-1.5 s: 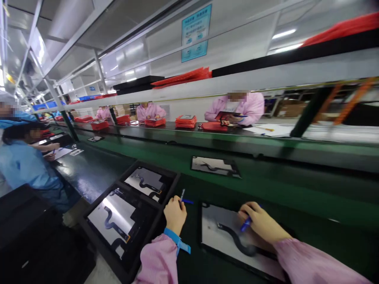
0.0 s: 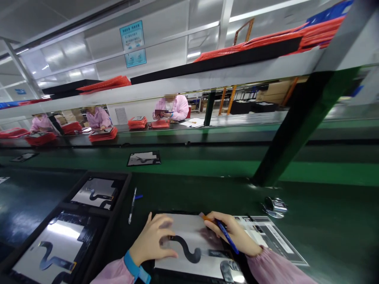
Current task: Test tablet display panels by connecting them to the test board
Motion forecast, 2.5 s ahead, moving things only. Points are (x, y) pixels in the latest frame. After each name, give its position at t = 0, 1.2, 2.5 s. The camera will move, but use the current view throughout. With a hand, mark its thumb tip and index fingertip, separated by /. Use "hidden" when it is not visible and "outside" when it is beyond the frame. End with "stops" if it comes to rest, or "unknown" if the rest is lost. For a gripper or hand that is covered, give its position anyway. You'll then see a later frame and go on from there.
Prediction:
blue ballpoint pen: (227, 237) (234, 240) (225, 252)
left hand: (180, 262)/(178, 234) (205, 228)/(203, 229) (201, 236)/(203, 239)
right hand: (205, 219)/(210, 228) (207, 221)/(211, 234) (203, 228)/(207, 239)

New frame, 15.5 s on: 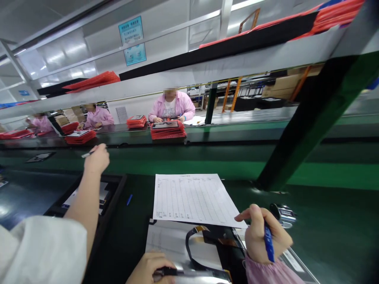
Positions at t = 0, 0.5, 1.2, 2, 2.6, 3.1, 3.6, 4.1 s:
blue ballpoint pen: (268, 241) (266, 241) (247, 226) (232, 215) (224, 217) (219, 219) (210, 225) (206, 227)
black and white pen: (169, 271) (138, 207) (139, 210) (130, 211) stops
white printed paper form: (193, 199) (193, 199) (193, 199) (189, 198) (188, 198) (189, 197) (186, 197) (184, 196)
left hand: (155, 222)/(156, 219) (135, 218)/(137, 209) (133, 223)/(137, 213) (155, 204)/(154, 197) (155, 203)/(152, 194) stops
right hand: (253, 204)/(240, 217) (254, 204)/(239, 212) (229, 203)/(227, 208) (219, 205)/(221, 203) (211, 208)/(212, 203) (206, 211)/(205, 204) (193, 219)/(192, 208) (195, 218)/(188, 211)

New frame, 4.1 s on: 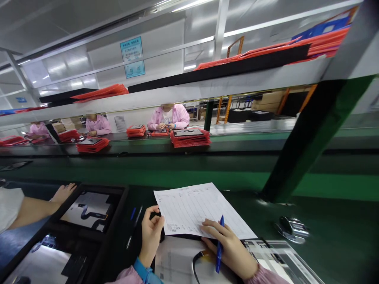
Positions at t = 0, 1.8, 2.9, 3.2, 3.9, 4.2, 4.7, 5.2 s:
blue ballpoint pen: (220, 245) (282, 99) (202, 80) (202, 67) (207, 90) (209, 89) (198, 76) (188, 76)
white printed paper form: (194, 210) (185, 31) (206, 70) (209, 63) (208, 75) (210, 74) hidden hidden
left hand: (164, 215)/(158, 210) (160, 214)/(159, 224) stops
right hand: (206, 235)/(198, 227) (266, 44)/(236, 43) (197, 75)/(182, 80) (196, 69)/(183, 70) (202, 85)/(191, 86) (203, 82)/(190, 83) (192, 74)/(187, 73) (185, 78)/(182, 75)

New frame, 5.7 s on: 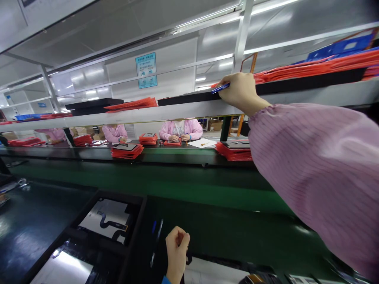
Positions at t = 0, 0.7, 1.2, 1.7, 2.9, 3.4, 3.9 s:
tablet display panel with ribbon cable: (225, 272) (225, 272) (225, 272) (225, 272) outside outside outside
blue ballpoint pen: (223, 88) (220, 94) (223, 97) (222, 96) outside outside outside
left hand: (189, 230)/(186, 241) (190, 233)/(187, 243) (190, 232)/(187, 242) (190, 231)/(186, 241) outside unknown
right hand: (221, 90)/(218, 87) (210, 90)/(221, 92) (210, 87)/(221, 94) (208, 90)/(224, 92) outside/(319, 276) outside/(311, 276) (331, 281)/(312, 275)

